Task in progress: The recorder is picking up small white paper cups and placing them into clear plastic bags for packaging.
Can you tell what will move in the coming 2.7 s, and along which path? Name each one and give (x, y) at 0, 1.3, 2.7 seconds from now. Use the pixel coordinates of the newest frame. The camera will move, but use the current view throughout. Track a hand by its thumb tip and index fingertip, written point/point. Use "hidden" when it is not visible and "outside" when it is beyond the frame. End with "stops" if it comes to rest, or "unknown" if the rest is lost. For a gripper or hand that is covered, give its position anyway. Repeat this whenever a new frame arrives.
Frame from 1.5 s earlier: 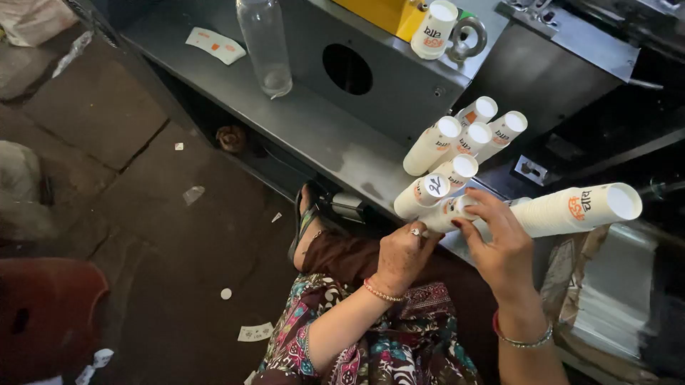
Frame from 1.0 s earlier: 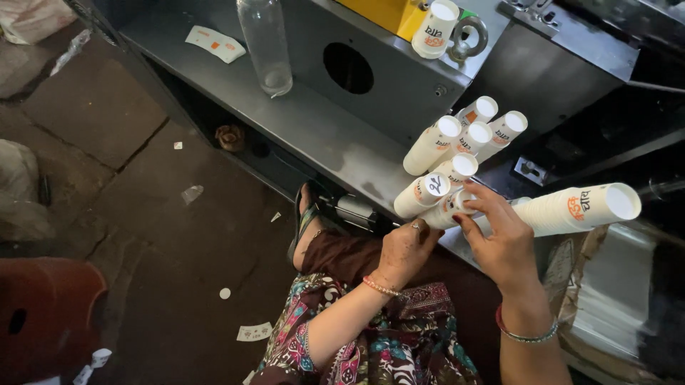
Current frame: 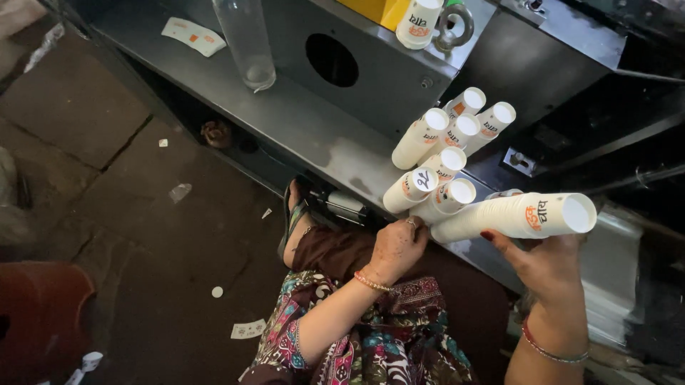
stack of white paper cups: (514, 217) (541, 201) (477, 229)
left hand: (427, 228)/(421, 229) (463, 251)/(457, 249) (463, 245)/(456, 254)
right hand: (485, 234)/(506, 204) (513, 211)/(561, 193) (472, 237)/(497, 213)

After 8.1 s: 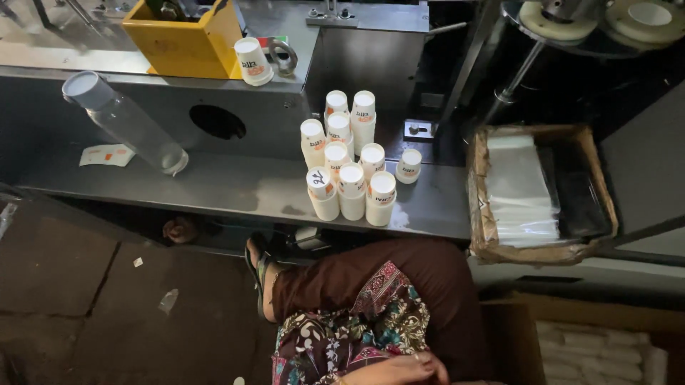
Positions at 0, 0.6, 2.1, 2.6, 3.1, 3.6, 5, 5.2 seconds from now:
stack of white paper cups: (380, 199) (380, 199) (380, 199) (380, 199) (384, 209) (399, 324) hidden hidden
clear plastic bag: hidden hidden (405, 316) (403, 278) (401, 216) (396, 313) hidden hidden
clear plastic bag: hidden hidden hidden hidden hidden hidden (514, 175) (512, 204)
left hand: (416, 376)/(433, 369) (391, 329)/(395, 343) (381, 286)/(390, 269) (407, 294)/(399, 290) (361, 216)/(364, 213) (381, 244)/(382, 238) (402, 275)/(404, 280) (408, 273)/(413, 277)

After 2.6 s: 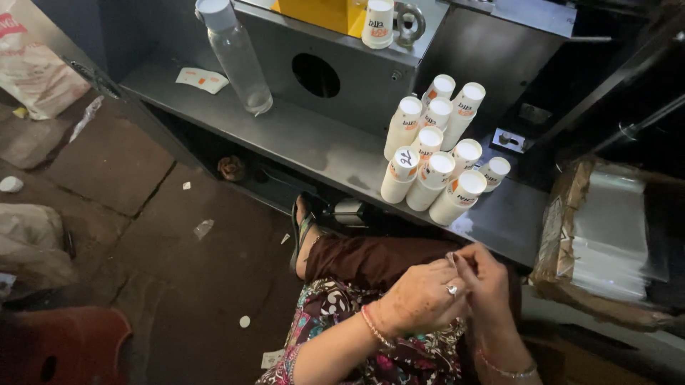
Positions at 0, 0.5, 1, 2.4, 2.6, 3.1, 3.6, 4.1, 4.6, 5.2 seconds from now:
stack of white paper cups: (457, 197) (454, 208) (443, 322) hidden hidden hidden hidden hidden hidden hidden
clear plastic bag: (460, 280) (470, 220) (443, 311) hidden hidden hidden hidden hidden hidden hidden
clear plastic bag: hidden hidden hidden (610, 214) (610, 241) (523, 298) (469, 315) (448, 321) (434, 325) (429, 293)
clear plastic bag: hidden hidden hidden hidden hidden hidden (631, 252) (572, 246) (479, 312) (439, 312)
left hand: (467, 296)/(458, 289) (432, 208)/(434, 206) (444, 241)/(447, 235) (461, 276)/(460, 282) (469, 276)/(471, 282) (505, 284)/(504, 249) (463, 268)/(456, 271) (451, 268)/(460, 273) (461, 269)/(461, 270) (426, 231)/(430, 231)
right hand: (458, 259)/(457, 261) (471, 192)/(468, 187) (452, 257)/(451, 254) (599, 223)/(598, 211) (628, 246)/(619, 234) (543, 296)/(527, 293) (595, 257)/(590, 249) (593, 257)/(587, 252) (499, 293)/(491, 293) (462, 248)/(459, 240)

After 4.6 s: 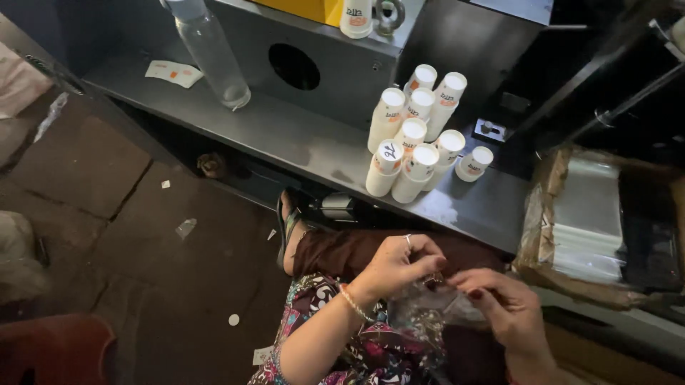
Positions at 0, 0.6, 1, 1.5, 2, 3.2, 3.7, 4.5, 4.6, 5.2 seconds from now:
stack of white paper cups: (444, 156) (444, 156) (432, 146) (425, 178) (425, 178) (423, 273) (461, 326) (409, 317) stops
clear plastic bag: (415, 321) (410, 289) (415, 288) (416, 302) (420, 312) (423, 276) (464, 306) (410, 312) stops
clear plastic bag: (460, 305) (420, 308) (413, 312) (402, 318) (400, 334) (440, 337) (404, 332) (379, 325) stops
left hand: (441, 263)/(442, 263) (406, 225)/(410, 224) (413, 247)/(405, 249) (426, 269)/(442, 250) (425, 261)/(422, 267) (419, 224)/(422, 220) (456, 310)/(455, 281) (424, 273)/(425, 270) (424, 274)/(425, 270) (422, 267)/(424, 266)
right hand: (479, 286)/(471, 285) (442, 241)/(439, 233) (434, 153)/(442, 133) (442, 249)/(438, 215) (445, 271)/(443, 272) (444, 222)/(441, 217) (487, 229)/(487, 225) (450, 276)/(452, 269) (450, 280)/(452, 270) (444, 288)/(448, 265)

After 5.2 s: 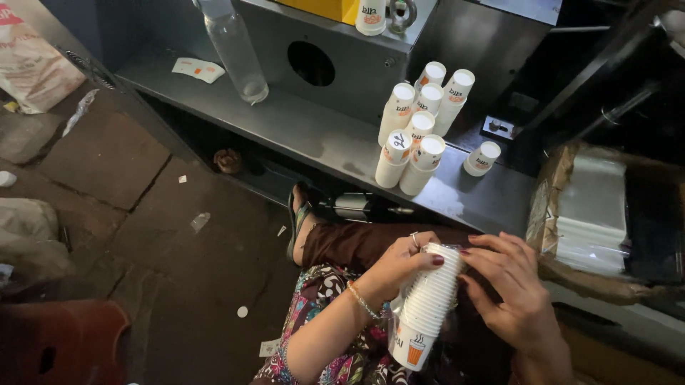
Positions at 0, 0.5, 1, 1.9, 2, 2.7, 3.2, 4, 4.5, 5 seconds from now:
stack of white paper cups: (427, 306) (426, 299) (427, 296) (430, 300) (430, 303) (426, 306) (445, 274) hidden hidden hidden
stack of white paper cups: (454, 99) (454, 99) (454, 99) (454, 99) (454, 99) (454, 99) (454, 99) (452, 107) (455, 178) (459, 181)
clear plastic bag: (427, 303) (426, 297) (426, 294) (430, 296) (430, 298) (427, 299) (444, 270) hidden hidden hidden
clear plastic bag: (394, 319) (393, 315) (395, 313) (399, 317) (399, 317) (393, 325) (420, 319) (419, 274) (412, 275) (417, 279)
left hand: (438, 261)/(440, 261) (437, 252)/(435, 255) (436, 247)/(436, 247) (435, 244)/(438, 241) (435, 245)/(439, 241) (429, 245)/(435, 239) (441, 237)/(435, 226) (437, 218)/(436, 230) (434, 220)/(432, 230) (437, 198)/(441, 203)
right hand: (460, 281)/(465, 257) (458, 280)/(462, 249) (456, 284)/(460, 249) (455, 301)/(459, 266) (453, 307)/(458, 271) (451, 322)/(453, 283) (457, 290)/(457, 247) (463, 102)/(471, 88) (461, 180)/(473, 160) (430, 256)/(432, 238)

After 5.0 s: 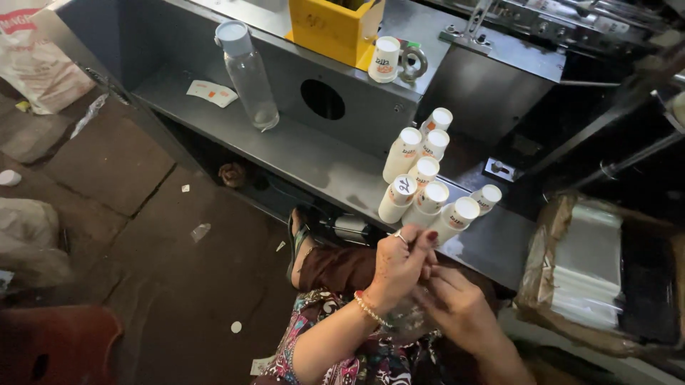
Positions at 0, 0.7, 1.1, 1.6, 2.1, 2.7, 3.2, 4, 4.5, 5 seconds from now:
stack of white paper cups: (454, 220) (454, 220) (454, 220) (454, 220) (445, 290) (483, 374) outside hidden hidden hidden
clear plastic bag: (407, 319) (442, 330) (453, 325) (469, 259) (444, 290) (488, 352) outside hidden hidden hidden
clear plastic bag: hidden hidden hidden hidden hidden hidden hidden (594, 268) (499, 313) (447, 280)
left hand: (432, 236)/(435, 242) (451, 284)/(465, 266) (454, 292)/(439, 302) (445, 248)/(451, 246) (426, 264)/(427, 262) (485, 355)/(490, 325) (476, 309)/(477, 305) (470, 302)/(471, 299) (473, 284)/(484, 293) (439, 261)/(430, 275)
right hand: (421, 296)/(424, 278) (463, 295)/(459, 282) (468, 294)/(467, 297) (483, 235)/(483, 235) (455, 253)/(458, 245) (535, 272)/(539, 274) outside (583, 272)/(590, 270) (515, 322)/(512, 321) (473, 272)/(467, 267)

